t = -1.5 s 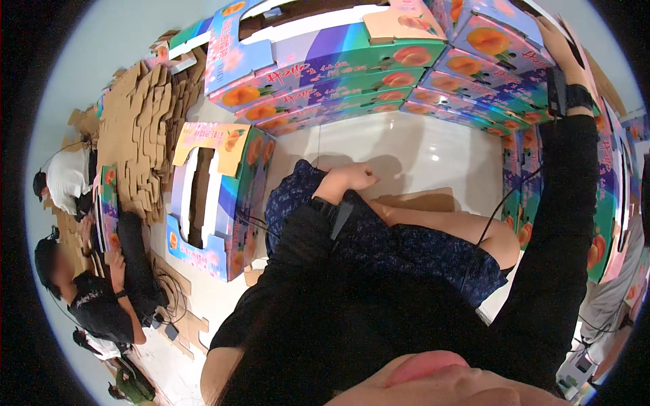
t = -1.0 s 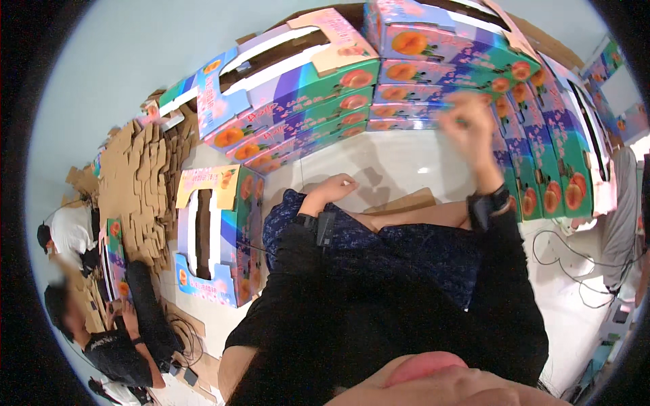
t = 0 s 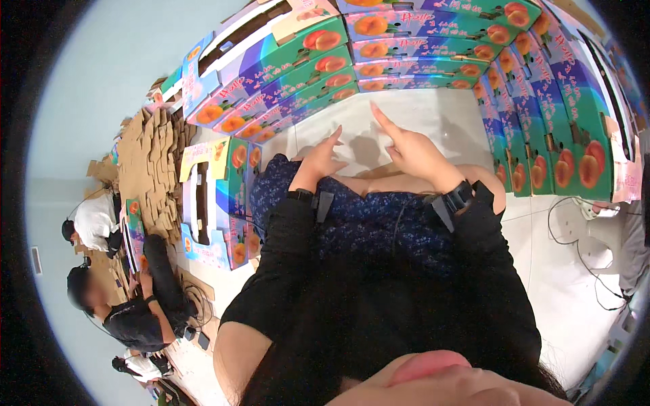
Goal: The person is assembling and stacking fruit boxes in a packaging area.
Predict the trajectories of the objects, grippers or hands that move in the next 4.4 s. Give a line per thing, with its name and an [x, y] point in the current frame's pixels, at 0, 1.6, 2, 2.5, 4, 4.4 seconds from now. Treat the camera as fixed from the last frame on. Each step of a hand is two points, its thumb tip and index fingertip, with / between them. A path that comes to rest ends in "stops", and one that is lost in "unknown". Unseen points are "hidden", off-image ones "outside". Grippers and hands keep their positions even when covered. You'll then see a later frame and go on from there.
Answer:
left hand: [344, 165]/[339, 124] [231, 121]/[208, 140] [240, 121]/[210, 130] [238, 122]/[214, 125] [240, 116]/[208, 138] [258, 117]/[221, 125]
right hand: [388, 153]/[373, 114] [370, 147]/[363, 110] [295, 101]/[321, 50] [257, 97]/[301, 53] [383, 183]/[377, 135] [367, 186]/[370, 176]

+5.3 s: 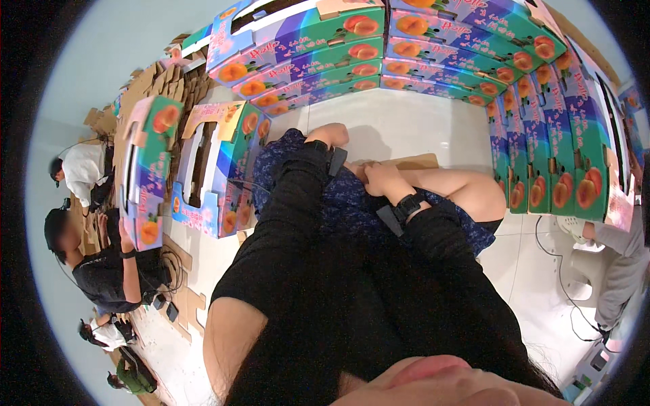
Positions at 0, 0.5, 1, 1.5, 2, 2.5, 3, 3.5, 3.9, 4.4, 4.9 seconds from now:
colorful peach-print cardboard box: [147, 171] [147, 171] [147, 171] [197, 162] [195, 172] [196, 168] stops
left hand: [343, 139]/[339, 140] [343, 140]/[342, 137] [233, 132]/[211, 117] [210, 175]/[184, 165] [209, 160]/[182, 165] [213, 158]/[184, 163] [208, 157]/[184, 165] [208, 156]/[185, 163] [209, 151]/[185, 158] [209, 150]/[185, 158] [204, 150]/[184, 158]

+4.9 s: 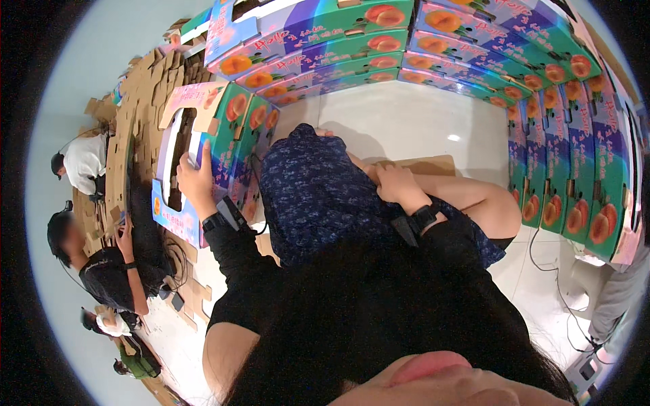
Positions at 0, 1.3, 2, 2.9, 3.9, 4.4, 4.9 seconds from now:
left hand: [208, 145]/[187, 153] [407, 167]/[400, 158] [416, 168]/[387, 165] [418, 169]/[386, 168] [419, 168]/[387, 169] [416, 162]/[385, 169] [419, 176]/[392, 163]
right hand: [382, 186]/[380, 167] [372, 196]/[371, 180] [373, 194]/[370, 180] [369, 193]/[370, 180] [366, 177]/[366, 168] [367, 176]/[365, 165] [371, 175]/[374, 160]

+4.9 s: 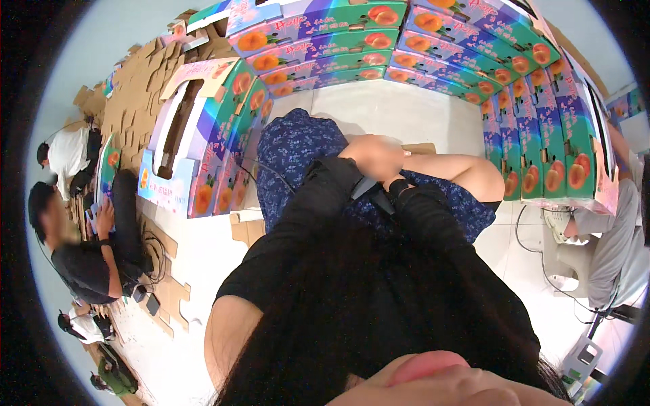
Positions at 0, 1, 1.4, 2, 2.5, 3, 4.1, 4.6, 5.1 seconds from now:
colorful peach-print cardboard box: [315, 14] [315, 14] [315, 14] [315, 14] [315, 14] [315, 14] [303, 6] [312, 4] outside
left hand: [406, 156]/[378, 151] [406, 158]/[387, 148] [417, 170]/[409, 172] [422, 178]/[403, 177] [427, 187]/[410, 182] [422, 183]/[405, 177] stops
right hand: [359, 162]/[361, 149] [369, 167]/[371, 153] [385, 192]/[384, 174] [456, 107]/[468, 80] [538, 19]/[559, 15] [519, 18]/[538, 14] [369, 26]/outside [349, 24]/outside [366, 12]/outside

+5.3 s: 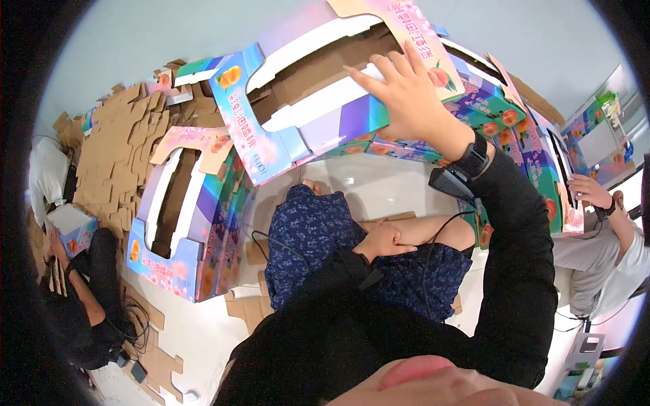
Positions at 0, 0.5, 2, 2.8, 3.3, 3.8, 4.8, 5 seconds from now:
colorful peach-print cardboard box: [330, 86] [365, 62] [546, 171] [550, 170] [553, 169] [547, 176] stops
left hand: [412, 252]/[390, 246] [412, 251]/[390, 245] [407, 251]/[386, 246] [410, 250]/[388, 246] [409, 251]/[387, 246] [408, 252]/[388, 246] [391, 228]/[376, 230] [399, 227]/[379, 231]
right hand: [380, 124]/[352, 70] [420, 102]/[396, 51] [542, 181]/[564, 182] [540, 182]/[562, 181] [536, 156]/[555, 138] [425, 202]/[426, 190] [410, 212]/[423, 211] [419, 213]/[432, 208]

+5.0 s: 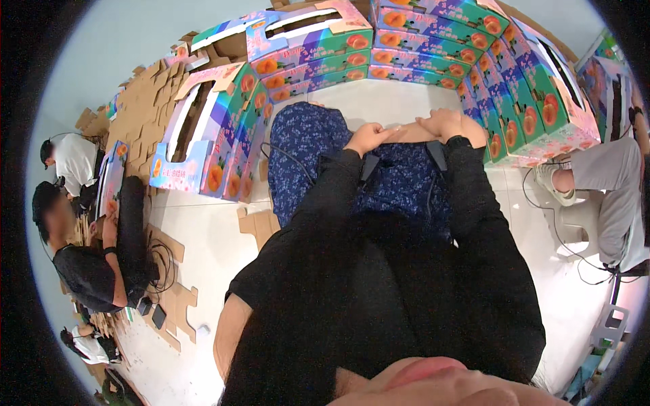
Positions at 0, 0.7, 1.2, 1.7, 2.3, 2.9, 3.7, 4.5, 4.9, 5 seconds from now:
left hand: [395, 130]/[380, 140] [401, 148]/[386, 152] [406, 150]/[385, 152] [408, 151]/[385, 152] [407, 148]/[386, 153] [407, 150]/[385, 151] [406, 150]/[385, 151] [399, 129]/[386, 135] [278, 70]/[267, 73] [245, 64]/[236, 66]
right hand: [416, 120]/[431, 118] [430, 129]/[445, 132] [427, 130]/[436, 132] [428, 132]/[434, 133] [428, 131]/[434, 133] [427, 132]/[433, 133] [427, 132]/[433, 133] [421, 137]/[432, 134] [422, 131]/[433, 131] [423, 131]/[433, 131]

